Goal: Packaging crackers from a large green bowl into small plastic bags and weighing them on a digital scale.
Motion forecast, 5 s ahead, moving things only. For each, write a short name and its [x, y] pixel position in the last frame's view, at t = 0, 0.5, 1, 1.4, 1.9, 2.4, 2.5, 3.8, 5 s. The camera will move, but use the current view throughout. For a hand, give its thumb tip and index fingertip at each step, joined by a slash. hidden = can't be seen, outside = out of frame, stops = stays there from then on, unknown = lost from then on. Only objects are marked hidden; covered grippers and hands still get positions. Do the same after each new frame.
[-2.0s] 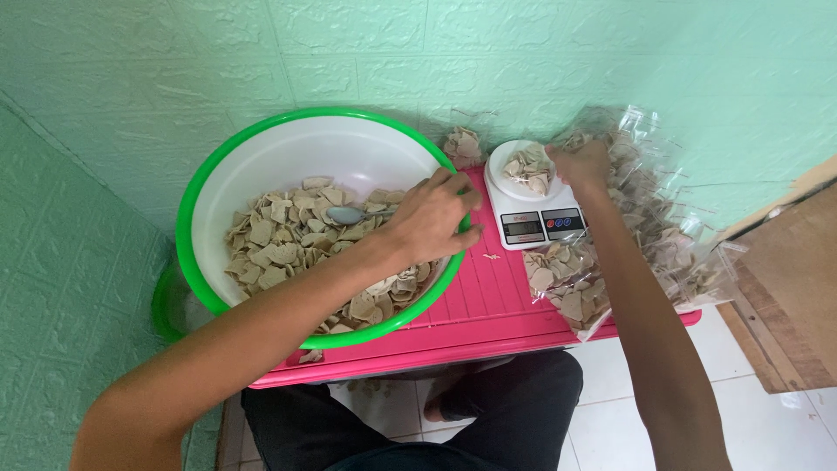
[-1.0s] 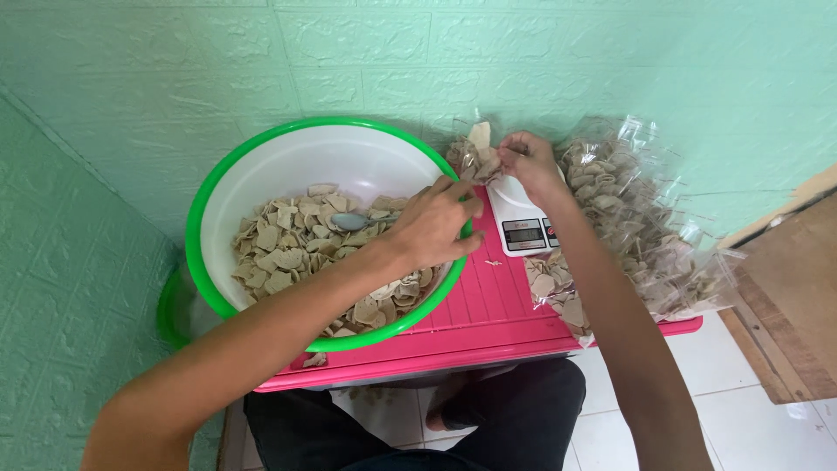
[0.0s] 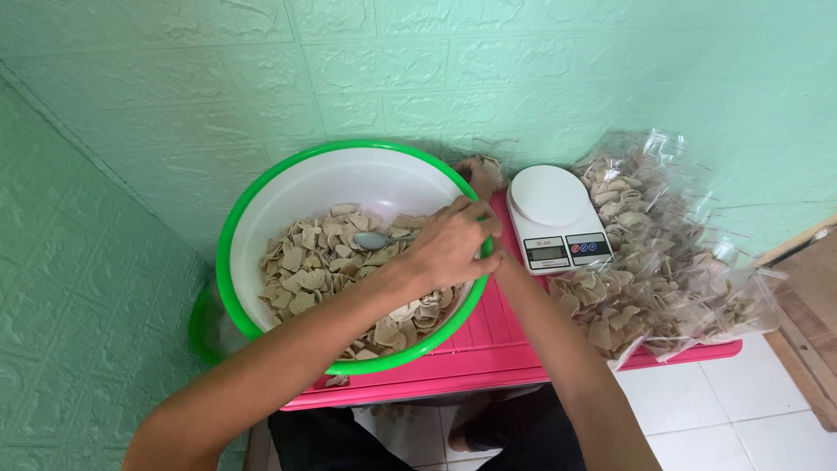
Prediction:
large white bowl with green rim: [354, 256] [354, 256] [354, 256] [357, 270] [367, 253] [371, 247] [369, 249] [371, 248] [375, 244]
left hand: [495, 254]/[493, 236] [497, 253]/[495, 234] [495, 252]/[493, 234] [471, 219]/[478, 214] [352, 175]/[351, 130] [365, 199]/[346, 131] [362, 201]/[343, 130] [359, 198]/[347, 133] [269, 299]/[243, 293]
right hand: [453, 175]/[454, 171] [452, 154]/[464, 156] [449, 163]/[475, 142] [481, 140]/[482, 138] [379, 170]/[356, 127] [363, 195]/[340, 128] [361, 194]/[339, 127] [358, 187]/[339, 128] [356, 190]/[344, 138]

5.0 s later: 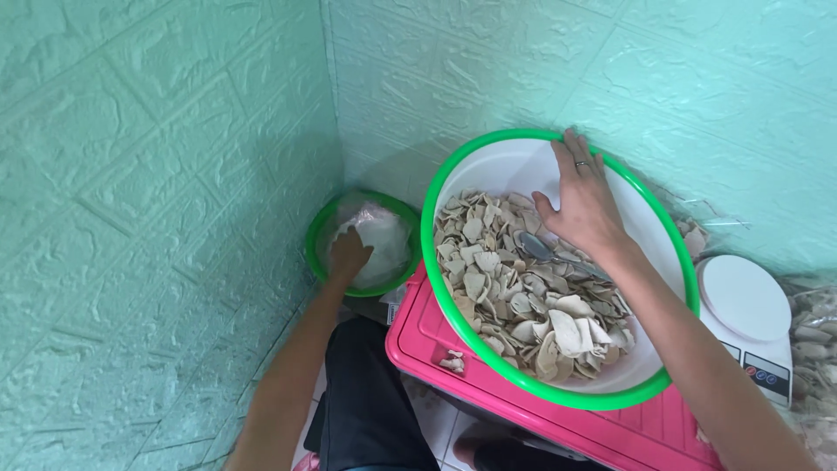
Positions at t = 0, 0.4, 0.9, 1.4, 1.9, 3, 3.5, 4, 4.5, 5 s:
small clear plastic bag: hidden hidden hidden [365, 217] [358, 235] [564, 143] [581, 155] [576, 170] stops
left hand: [370, 246]/[349, 229] [360, 261]/[358, 256] [350, 216]/[344, 206] [369, 198]/[359, 182] [347, 223]/[350, 229] [578, 124]/[579, 125] [576, 160]/[574, 144] [571, 171]/[562, 157] [580, 154]/[603, 104] [565, 142]/[562, 140]
right hand: [536, 198]/[556, 143] [535, 198]/[553, 144] [538, 197]/[555, 146] [540, 199]/[558, 147] [541, 203]/[558, 155] [608, 147]/[607, 137] [583, 151]/[593, 139] [591, 153]/[584, 153] [595, 155]/[587, 150] [597, 149]/[600, 139]

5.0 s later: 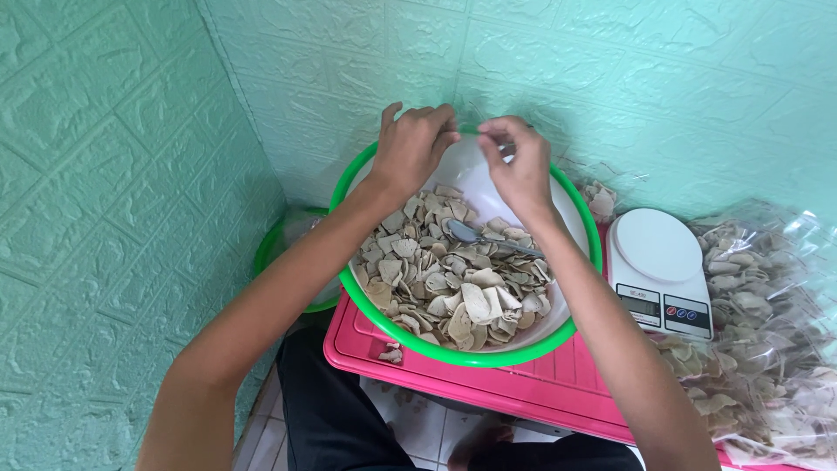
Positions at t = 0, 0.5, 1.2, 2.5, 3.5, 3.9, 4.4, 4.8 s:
small clear plastic bag: [467, 160] [474, 157] [464, 175] [461, 151] [455, 149] [455, 156] [453, 151] [452, 147]
metal spoon: [489, 239] [489, 239] [489, 239] [489, 239] [488, 166] [497, 180] [479, 190] [483, 177]
left hand: [453, 136]/[449, 135] [452, 138]/[451, 138] [479, 158]/[477, 147] [459, 185]/[459, 149] [451, 181]/[452, 143] [446, 187]/[449, 143] [447, 185]/[446, 147] [442, 181]/[440, 143]
right hand: [480, 138]/[479, 128] [491, 137]/[509, 122] [468, 164]/[463, 154] [504, 149]/[493, 152] [497, 164]/[503, 162] [505, 158]/[504, 176] [486, 172]/[486, 181] [508, 150]/[498, 159]

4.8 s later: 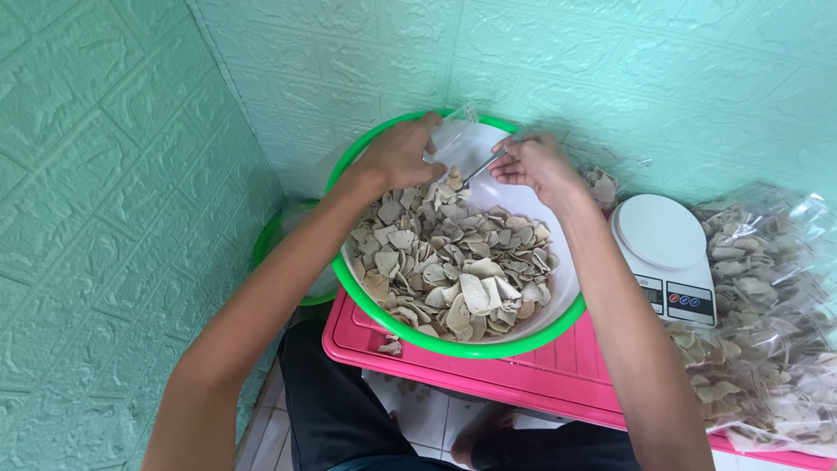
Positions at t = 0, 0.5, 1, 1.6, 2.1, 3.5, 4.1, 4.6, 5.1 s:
small clear plastic bag: [449, 137] [449, 143] [444, 133] [429, 123] [423, 147] [422, 129] [423, 132] [429, 149] [437, 143]
metal spoon: [481, 167] [522, 134] [509, 95] [479, 173] [477, 180] [485, 182] [487, 174] [520, 141] [501, 99]
left hand: [439, 172]/[436, 134] [443, 179]/[435, 135] [455, 162]/[456, 124] [444, 129]/[444, 127] [445, 143]/[443, 143] [439, 136]/[440, 124] [437, 138]/[435, 122] [445, 150]/[438, 148] [446, 141]/[457, 139]
right hand: [507, 139]/[497, 149] [570, 112]/[558, 116] [545, 87]/[535, 84] [484, 157]/[481, 167] [493, 151]/[489, 168] [505, 141]/[505, 149] [500, 147]/[492, 164] [557, 126]/[544, 127] [539, 91]/[524, 85]

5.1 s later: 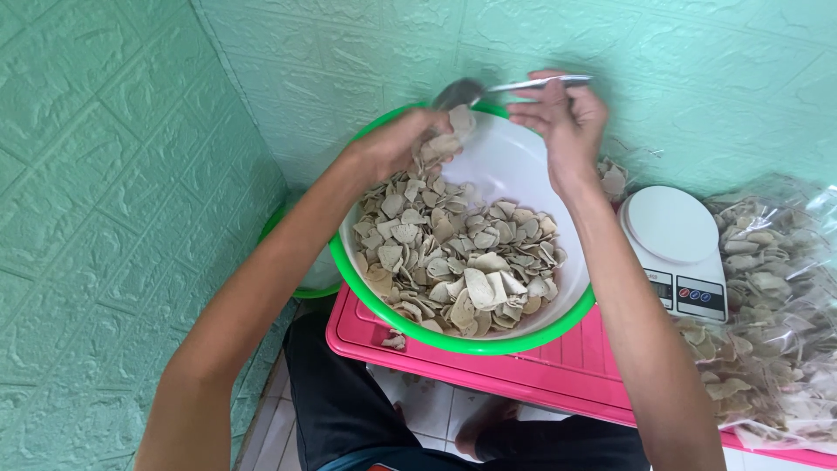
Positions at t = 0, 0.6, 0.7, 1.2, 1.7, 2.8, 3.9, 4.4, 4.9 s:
small clear plastic bag: [442, 133] [421, 71] [424, 72] [438, 96] [434, 146] [448, 139] [431, 88] [432, 99] [434, 118]
metal spoon: [510, 86] [488, 167] [481, 175] [483, 168] [530, 112] [502, 123] [506, 181] [491, 185] [483, 182]
left hand: [452, 131]/[463, 129] [418, 87]/[433, 23] [421, 90]/[436, 29] [448, 111]/[446, 71] [455, 148]/[449, 133] [452, 147]/[471, 113] [446, 135]/[448, 78] [444, 149]/[445, 97] [450, 162]/[438, 121]
right hand: [549, 78]/[533, 72] [497, 145]/[492, 157] [488, 160]/[478, 175] [504, 145]/[496, 155] [577, 102]/[563, 101] [477, 145]/[478, 132] [511, 169]/[499, 170] [488, 172]/[487, 180] [498, 153]/[493, 162]

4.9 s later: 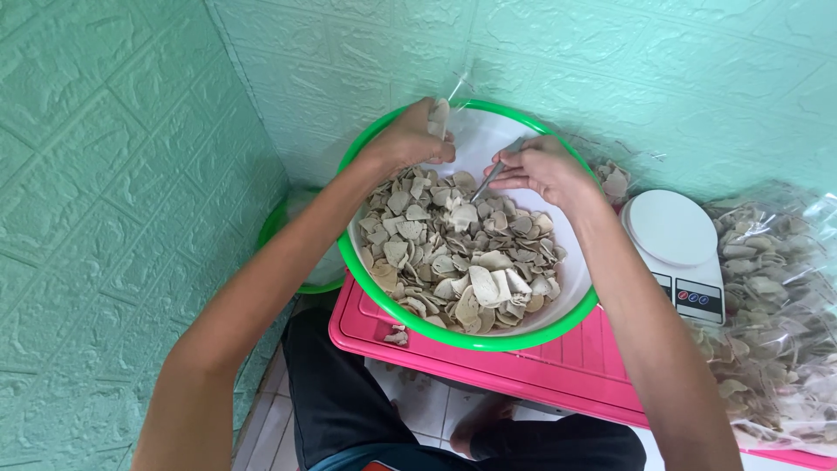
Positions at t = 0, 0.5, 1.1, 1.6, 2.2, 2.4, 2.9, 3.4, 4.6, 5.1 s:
small clear plastic bag: [442, 114] [444, 149] [455, 106] [452, 91] [443, 123] [448, 138] [462, 128] [451, 103] [471, 126] [458, 105]
metal spoon: [488, 179] [530, 132] [537, 121] [502, 171] [500, 154] [524, 132] [525, 89] [565, 69] [531, 86] [527, 127]
left hand: [457, 158]/[445, 117] [447, 184]/[439, 143] [464, 150]/[468, 101] [460, 139]/[465, 85] [453, 156]/[441, 110] [452, 171]/[441, 128] [466, 162]/[475, 131] [448, 152]/[452, 78] [469, 164]/[485, 124] [470, 131]/[469, 97]
right hand: [503, 151]/[499, 160] [575, 107]/[568, 108] [558, 99]/[553, 92] [506, 156]/[501, 163] [536, 125]/[522, 132] [572, 111]/[564, 113] [562, 81]/[552, 75] [613, 69]/[602, 63] [579, 75]/[568, 69] [546, 103]/[537, 102]

